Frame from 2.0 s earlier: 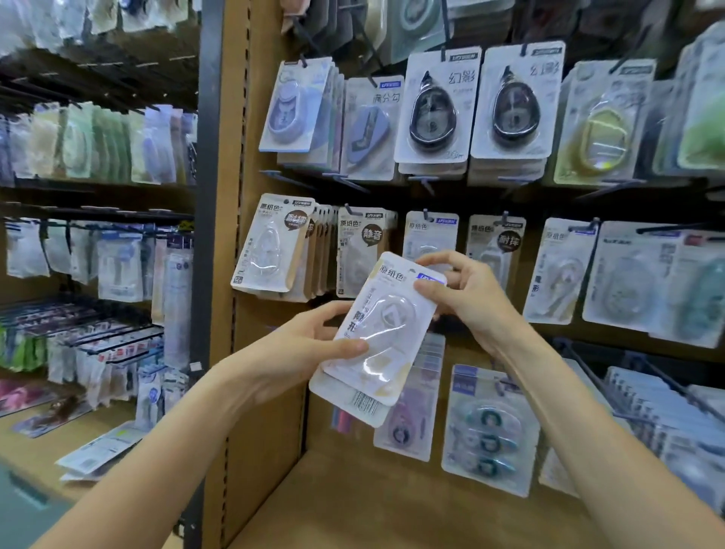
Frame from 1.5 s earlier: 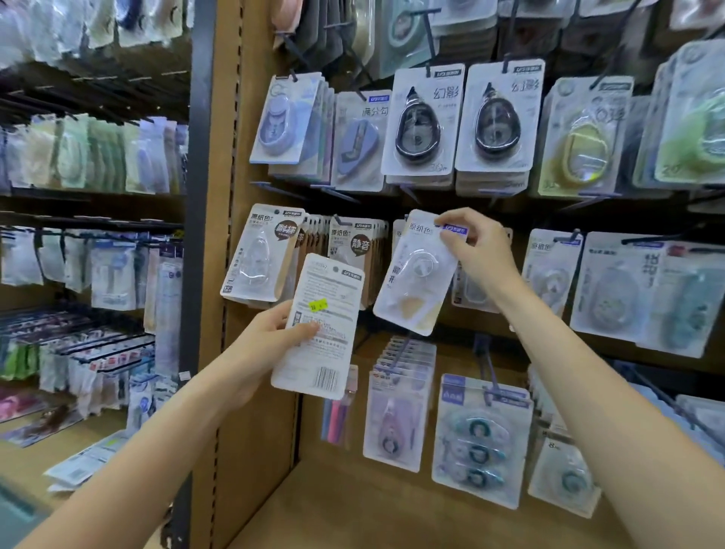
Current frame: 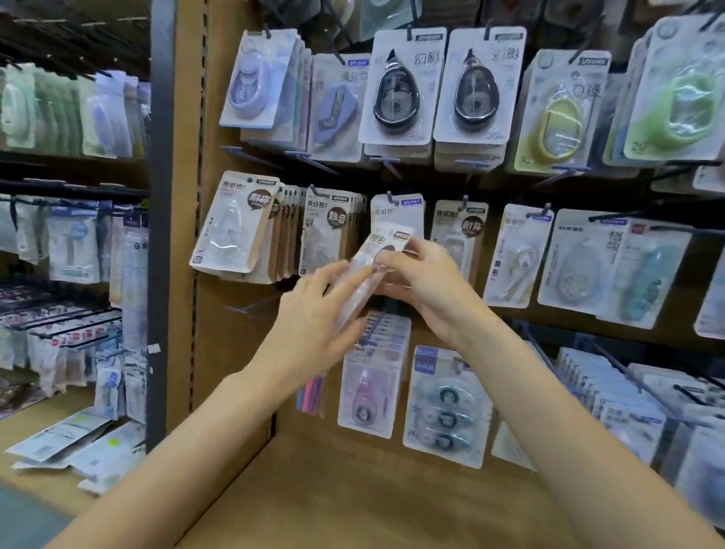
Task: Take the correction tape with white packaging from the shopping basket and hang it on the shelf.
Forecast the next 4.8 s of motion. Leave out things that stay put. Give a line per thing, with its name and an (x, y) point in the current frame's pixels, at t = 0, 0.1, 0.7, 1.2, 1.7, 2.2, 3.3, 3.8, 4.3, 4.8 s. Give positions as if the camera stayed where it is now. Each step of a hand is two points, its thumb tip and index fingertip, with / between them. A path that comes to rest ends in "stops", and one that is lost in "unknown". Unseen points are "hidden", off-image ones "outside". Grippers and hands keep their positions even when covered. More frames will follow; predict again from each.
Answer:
white and brown teardrop correction tape pack: (365, 277) (381, 276) (419, 303) (378, 260) (312, 254) (244, 235) (310, 236) (322, 239) hidden hidden
white and brown teardrop correction tape pack: (234, 222) (234, 222) (234, 222) (234, 222) (234, 222) hidden (233, 249) (241, 242) (309, 234) (309, 235)
left hand: (374, 318)/(375, 268) (380, 321)/(378, 259) (397, 341)/(403, 302) (364, 300)/(350, 233) (291, 285)/(284, 229) (224, 248)/(222, 214) (230, 226)/(220, 200) (235, 222)/(222, 194) (292, 252)/(286, 214) (287, 247)/(282, 217)
right hand: (372, 252)/(370, 244) (411, 254)/(405, 238) (443, 265)/(445, 253) (391, 243)/(392, 199) (326, 250)/(333, 196) (262, 228)/(276, 183) (323, 224)/(327, 179) (330, 215)/(332, 186) (320, 199)/(316, 176) (319, 203)/(318, 181)

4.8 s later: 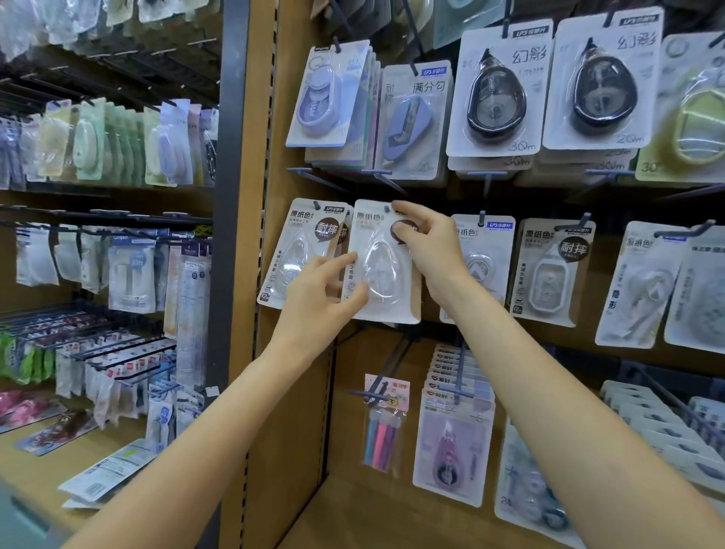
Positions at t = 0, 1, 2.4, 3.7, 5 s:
white and brown teardrop correction tape pack: (385, 263) (392, 267) hidden hidden (408, 261)
white and brown rectangular correction tape pack: hidden hidden outside outside (421, 404)
white and brown rectangular correction tape pack: hidden hidden hidden outside (515, 491)
left hand: (365, 278)/(357, 243) (326, 307)/(324, 262) outside outside (415, 434)/(412, 388)
right hand: (394, 226)/(392, 202) (385, 281)/(382, 253) outside outside (517, 497)/(517, 397)

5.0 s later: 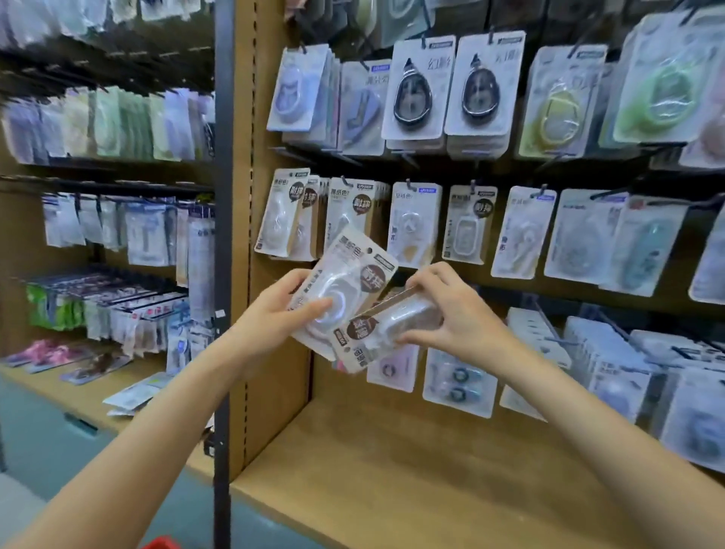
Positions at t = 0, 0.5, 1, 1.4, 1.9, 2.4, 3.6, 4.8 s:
white and brown rectangular correction tape pack: (342, 289) (392, 238) (390, 260) (400, 259) (446, 249) (469, 227) hidden hidden
white and brown rectangular correction tape pack: (387, 328) (496, 219) (492, 214) (471, 223) (479, 195) hidden hidden hidden
left hand: (333, 297)/(336, 278) (389, 238)/(379, 226) (387, 258)/(381, 248) (397, 256)/(392, 247) (445, 248)/(440, 219) (449, 263)/(450, 230) outside outside
right hand: (392, 335)/(399, 287) (511, 217)/(520, 217) (495, 221)/(512, 220) (478, 221)/(479, 240) (456, 231)/(471, 201) (477, 205)/(485, 185) outside outside

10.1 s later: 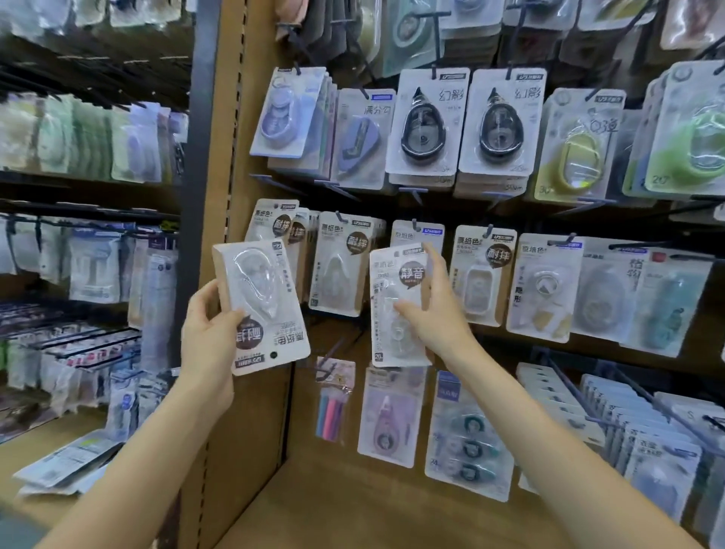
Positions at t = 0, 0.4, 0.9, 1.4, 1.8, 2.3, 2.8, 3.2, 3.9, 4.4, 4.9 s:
white and brown teardrop correction tape pack: (400, 306) (344, 260) (347, 264) (343, 260) (343, 260) (343, 260) (343, 260) (343, 260) (343, 260) (343, 260) hidden
white and brown teardrop correction tape pack: (262, 306) (244, 307) (244, 303) (280, 345) (364, 323) (429, 305) (492, 339) (554, 333) (418, 285) (478, 298) (348, 269)
left hand: (243, 304)/(225, 273) (227, 306)/(212, 273) (226, 305)/(212, 270) (269, 329)/(287, 297) (315, 297)/(318, 277) (407, 317)/(401, 259) (465, 360)/(472, 299) (508, 373)/(519, 307) (386, 322)/(389, 263) (433, 335)/(451, 276) (332, 307)/(326, 251)
right hand: (391, 299)/(417, 239) (339, 257)/(355, 211) (342, 258)/(354, 213) (299, 300)/(296, 272) (396, 319)/(400, 297) (435, 335)/(467, 262) (495, 366)/(509, 305) (549, 361)/(591, 292) (423, 313)/(446, 238) (479, 335)/(511, 257) (352, 293)/(371, 226)

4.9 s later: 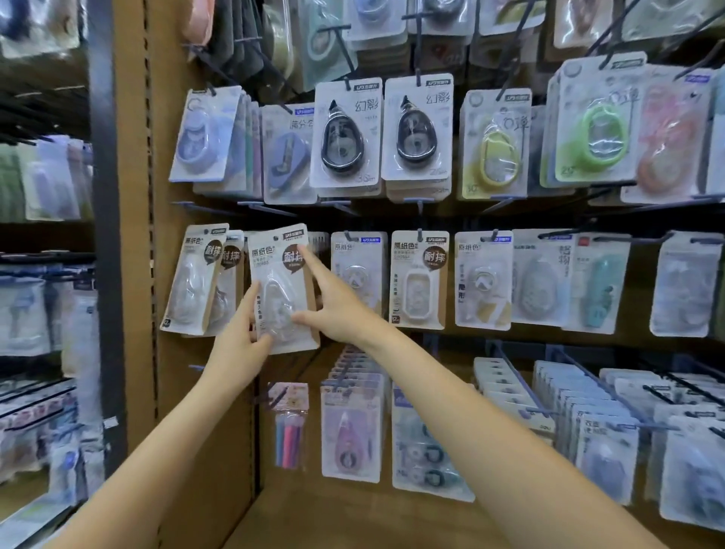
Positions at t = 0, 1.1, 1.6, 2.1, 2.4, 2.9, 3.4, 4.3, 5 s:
white and brown teardrop correction tape pack: (283, 290) hidden hidden hidden hidden hidden hidden hidden (187, 297)
white and brown rectangular correction tape pack: hidden hidden outside outside outside outside outside outside (410, 465)
pale white correction tape pack with purple label: hidden hidden hidden hidden hidden outside outside outside (302, 478)
left hand: (271, 330)/(259, 273) outside outside outside outside outside outside outside (280, 443)/(273, 411)
right hand: (288, 314)/(302, 243) outside outside outside outside outside outside outside (407, 445)/(401, 424)

